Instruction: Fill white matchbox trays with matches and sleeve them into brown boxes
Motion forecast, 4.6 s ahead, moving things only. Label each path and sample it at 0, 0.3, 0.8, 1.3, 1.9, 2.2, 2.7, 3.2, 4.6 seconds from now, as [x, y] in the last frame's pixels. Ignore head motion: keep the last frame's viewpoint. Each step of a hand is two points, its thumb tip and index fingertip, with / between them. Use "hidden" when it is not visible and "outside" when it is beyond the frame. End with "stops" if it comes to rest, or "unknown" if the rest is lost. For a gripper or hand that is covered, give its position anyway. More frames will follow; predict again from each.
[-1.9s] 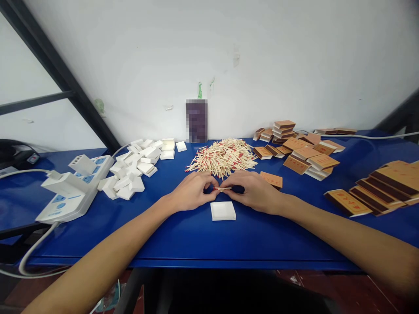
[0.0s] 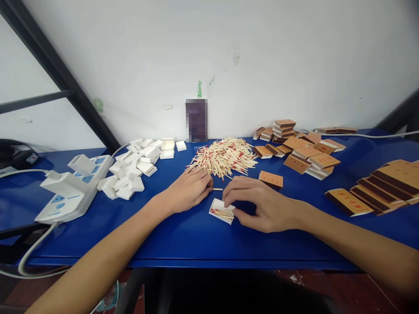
white matchbox tray: [222, 211] [222, 211] [220, 204] [219, 202] [222, 201] [221, 201] [220, 200] [221, 199] [225, 206]
small bunch of red-tipped matches: [223, 214] [222, 214] [220, 208] [219, 203] [222, 202] [221, 201] [220, 201] [220, 202] [224, 208]
left hand: [212, 188]/[209, 190] [212, 188]/[207, 189] [210, 189]/[205, 190] [210, 186]/[207, 190] [216, 197]/[214, 198] [221, 208]/[220, 199] [220, 210]/[217, 201] [220, 210]/[214, 200] [216, 186]/[213, 192]
right hand: [235, 210]/[227, 212] [231, 230]/[234, 213] [231, 212]/[232, 213] [232, 208]/[233, 211] [231, 208]/[228, 200] [230, 208]/[228, 200] [230, 203]/[231, 207] [232, 204]/[227, 206] [221, 177]/[231, 181]

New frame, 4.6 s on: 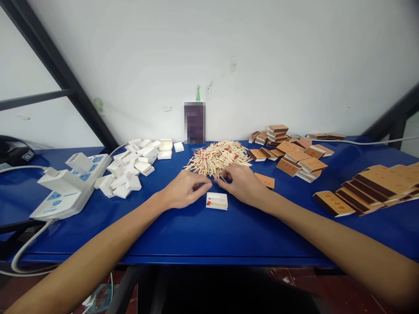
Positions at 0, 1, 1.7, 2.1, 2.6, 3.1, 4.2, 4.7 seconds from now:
small bunch of red-tipped matches: hidden [217, 185] [218, 189] [220, 191] [222, 192] hidden [215, 189] [218, 192]
left hand: [211, 186]/[208, 192] [205, 190]/[214, 188] [206, 185]/[206, 188] [208, 192]/[216, 191] [211, 194]/[216, 193] [211, 187]/[196, 197] [198, 176]/[199, 178] [213, 202]/[198, 203]
right hand: [217, 178]/[227, 182] [225, 188]/[215, 189] [219, 191]/[219, 193] [225, 188]/[220, 192] [226, 190]/[225, 194] [224, 190]/[221, 192] [220, 190]/[213, 189] [222, 191]/[226, 193]

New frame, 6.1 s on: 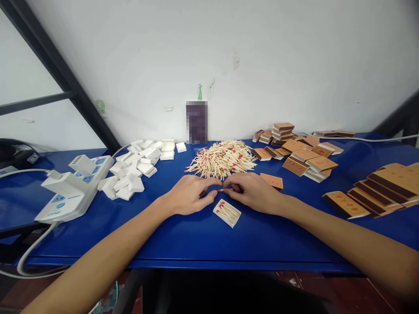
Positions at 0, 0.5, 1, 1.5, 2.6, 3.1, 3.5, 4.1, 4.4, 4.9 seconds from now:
left hand: [215, 194]/[222, 187] [215, 191]/[222, 184] [216, 192]/[220, 193] [223, 193]/[218, 194] [223, 224]/[221, 205] [209, 177]/[211, 179] [201, 179]/[210, 179] [208, 185]/[217, 180] [208, 187]/[219, 184] [208, 188]/[220, 185]
right hand: [227, 190]/[226, 192] [228, 180]/[218, 179] [230, 182]/[223, 185] [236, 184]/[234, 188] [227, 192]/[230, 193] [223, 194]/[223, 196] [227, 180]/[217, 176] [229, 184]/[216, 183] [229, 185]/[220, 186] [228, 185]/[222, 185]

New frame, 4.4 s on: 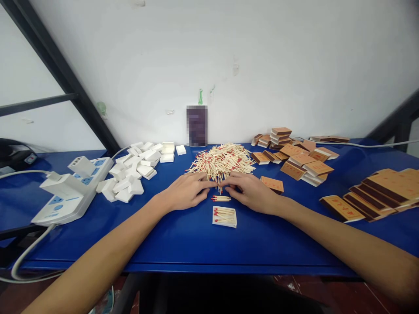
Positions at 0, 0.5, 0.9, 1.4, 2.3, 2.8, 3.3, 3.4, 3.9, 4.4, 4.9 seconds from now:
left hand: [207, 190]/[219, 187] [208, 191]/[220, 188] [210, 192]/[223, 187] [214, 197]/[224, 191] [213, 201]/[226, 190] [213, 199]/[224, 192] [202, 191]/[215, 192] [202, 192]/[215, 193] [204, 193]/[219, 192] [209, 196]/[223, 194] [206, 185]/[209, 183]
right hand: [228, 189]/[219, 189] [228, 188]/[222, 188] [228, 188]/[221, 189] [230, 186]/[224, 188] [231, 189]/[231, 193] [230, 186]/[235, 190] [225, 186]/[231, 190] [227, 186]/[232, 190] [229, 187]/[233, 190] [228, 189]/[230, 192] [216, 189]/[222, 192]

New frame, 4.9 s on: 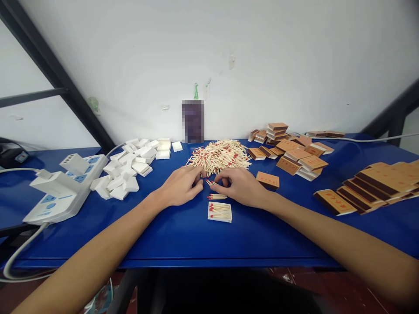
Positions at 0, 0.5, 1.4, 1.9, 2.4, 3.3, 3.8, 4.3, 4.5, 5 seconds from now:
small bunch of red-tipped matches: [217, 197] [217, 197] [217, 197] [216, 195] [216, 193] [217, 191] [217, 189] [219, 207] stops
left hand: [201, 182]/[204, 179] [205, 183]/[195, 188] [207, 191]/[210, 193] [208, 186]/[214, 190] [205, 186]/[210, 185] [211, 193]/[211, 194] [212, 192]/[210, 191] [212, 212]/[213, 211] [214, 217]/[212, 210] [216, 217]/[215, 204]
right hand: [211, 185]/[217, 188] [220, 189]/[217, 192] [228, 190]/[227, 192] [220, 193]/[218, 192] [218, 193]/[218, 194] [219, 192]/[223, 193] [220, 192]/[224, 193] [223, 213]/[231, 214] stops

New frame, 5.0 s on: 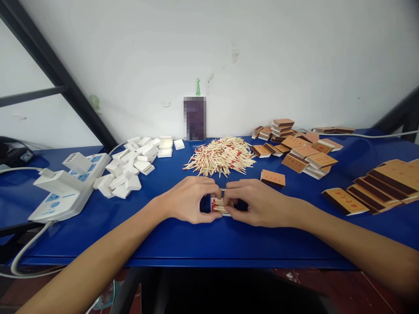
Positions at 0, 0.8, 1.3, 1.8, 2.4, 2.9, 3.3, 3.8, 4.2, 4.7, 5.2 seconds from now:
white matchbox tray: [221, 207] [220, 202] [218, 202] [217, 200] [217, 199] [224, 209] stops
small bunch of red-tipped matches: [220, 206] [219, 202] [218, 202] [216, 200] [216, 198] [224, 209] stops
few loose red-tipped matches: hidden hidden hidden hidden hidden hidden hidden [224, 178] [221, 185] stops
left hand: [219, 216]/[218, 203] [219, 212]/[218, 195] [215, 211]/[203, 197] [215, 209]/[202, 197] [217, 206]/[216, 195] [223, 216]/[224, 196] [210, 185]/[219, 174] [211, 186]/[215, 179] [211, 187]/[214, 188] [206, 186]/[211, 185] [208, 183]/[206, 184]
right hand: [228, 210]/[232, 212] [226, 189]/[223, 190] [229, 189]/[229, 191] [232, 188]/[233, 189] [221, 197]/[224, 200] [227, 182]/[236, 185] [230, 183]/[219, 179] [230, 184]/[225, 184] [230, 184]/[226, 188] [232, 184]/[229, 186] [236, 192]/[242, 197]

